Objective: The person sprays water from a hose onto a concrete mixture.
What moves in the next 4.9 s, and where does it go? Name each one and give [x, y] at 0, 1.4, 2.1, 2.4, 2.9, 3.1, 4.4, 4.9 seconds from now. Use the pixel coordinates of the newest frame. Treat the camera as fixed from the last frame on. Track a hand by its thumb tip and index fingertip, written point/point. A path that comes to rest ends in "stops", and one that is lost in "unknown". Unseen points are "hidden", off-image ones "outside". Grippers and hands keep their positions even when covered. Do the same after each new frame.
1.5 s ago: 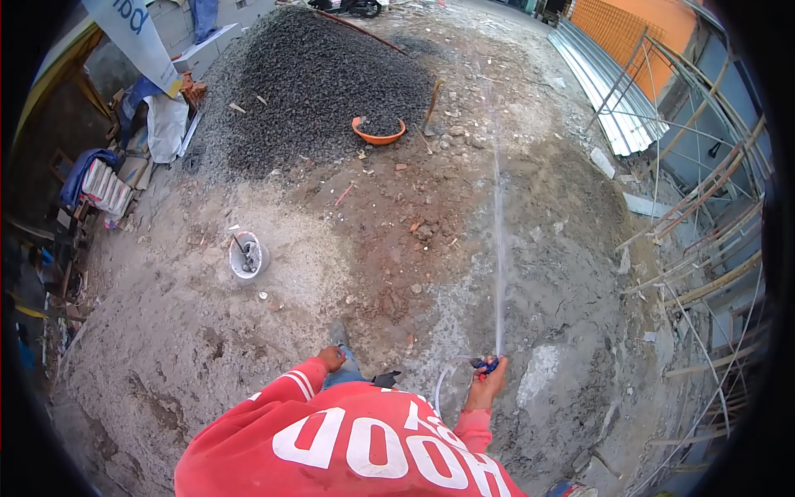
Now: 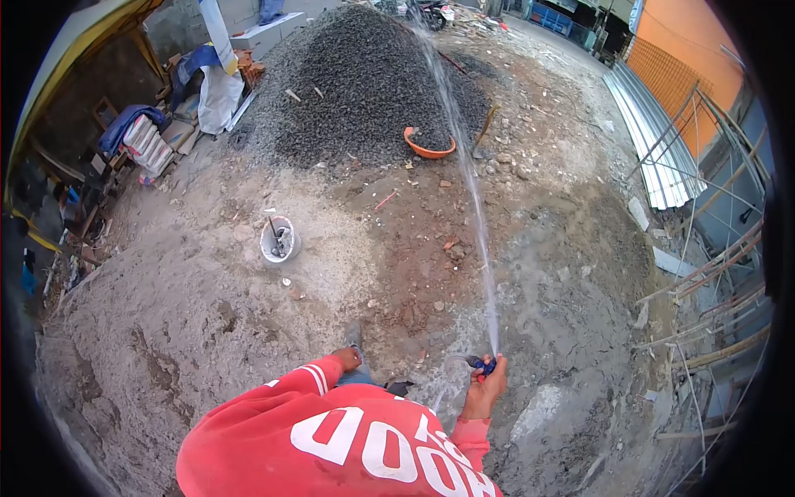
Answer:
hose with blue spray nozzle: [487, 368] [477, 355] [472, 358] [469, 360] [469, 357] [469, 354] [477, 340] [482, 347]
right hand: [503, 354]/[496, 357] [490, 341]/[485, 345] [486, 343]/[480, 347] [481, 344]/[476, 348] [481, 342]/[475, 346] [482, 341]/[475, 345] [491, 325]/[485, 328] [495, 333]/[489, 337]

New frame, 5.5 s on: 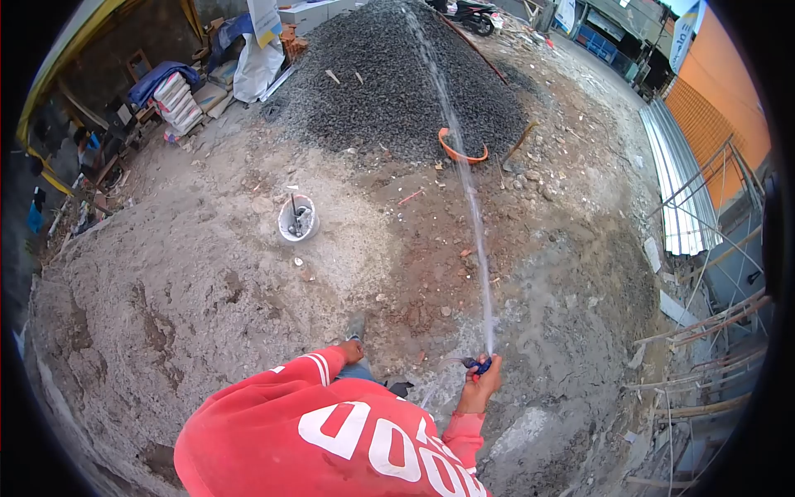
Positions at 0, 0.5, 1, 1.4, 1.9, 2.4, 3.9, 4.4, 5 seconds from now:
hose with blue spray nozzle: [482, 367] [494, 376] [494, 396] [492, 399] [495, 399] [501, 390] [507, 377] [507, 385] [504, 394]
right hand: [498, 354]/[492, 357] [511, 365]/[503, 369] [510, 388]/[501, 390] [510, 392]/[499, 396] [512, 390]/[502, 393] [517, 382]/[510, 384] [523, 368]/[517, 369] [524, 376]/[518, 378] [521, 388]/[514, 388]

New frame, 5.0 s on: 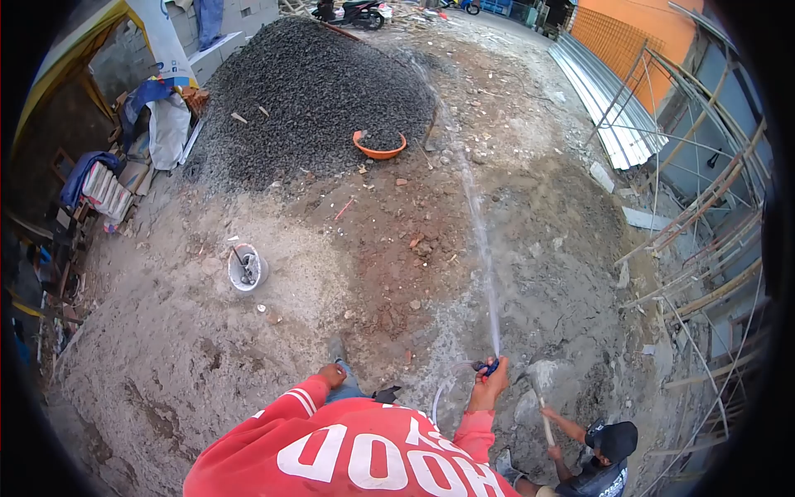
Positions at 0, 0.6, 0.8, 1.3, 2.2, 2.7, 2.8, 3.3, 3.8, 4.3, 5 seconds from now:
hose with blue spray nozzle: [489, 368] [489, 369] [504, 378] [522, 394] [519, 398] [516, 398] [514, 395] [486, 388] [483, 385] [479, 381] [425, 348]
left hand: [346, 375]/[343, 374] [344, 374]/[340, 372] [343, 374]/[340, 375] [340, 375]/[339, 374] [338, 376]/[337, 375] [337, 375]/[336, 374] [339, 377]/[338, 376] [338, 376]/[338, 375] [343, 376]/[341, 375] [346, 377]/[343, 375] [429, 358]/[425, 357]
right hand: [504, 356]/[497, 359] [505, 359]/[497, 362] [520, 368]/[512, 371] [539, 389]/[531, 390] [537, 393]/[528, 393] [533, 393]/[526, 393] [530, 391]/[522, 392] [501, 380]/[492, 384] [497, 376]/[489, 379] [493, 369]/[485, 373] [428, 331]/[430, 339]

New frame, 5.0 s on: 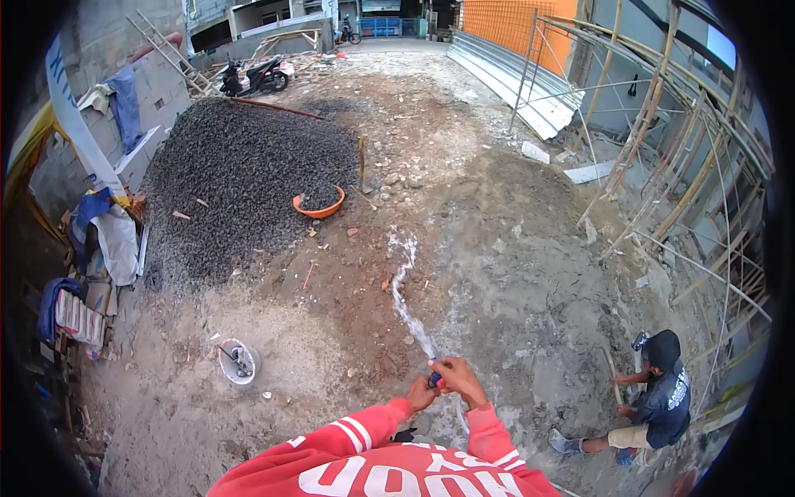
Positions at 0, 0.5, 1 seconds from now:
hose with blue spray nozzle: [436, 376] [403, 365] [399, 354]
left hand: [444, 383]/[439, 384] [413, 382]/[408, 390] [412, 372]/[413, 367]
right hand: [433, 362]/[438, 367] [387, 328]/[380, 333] [387, 358]/[402, 342]

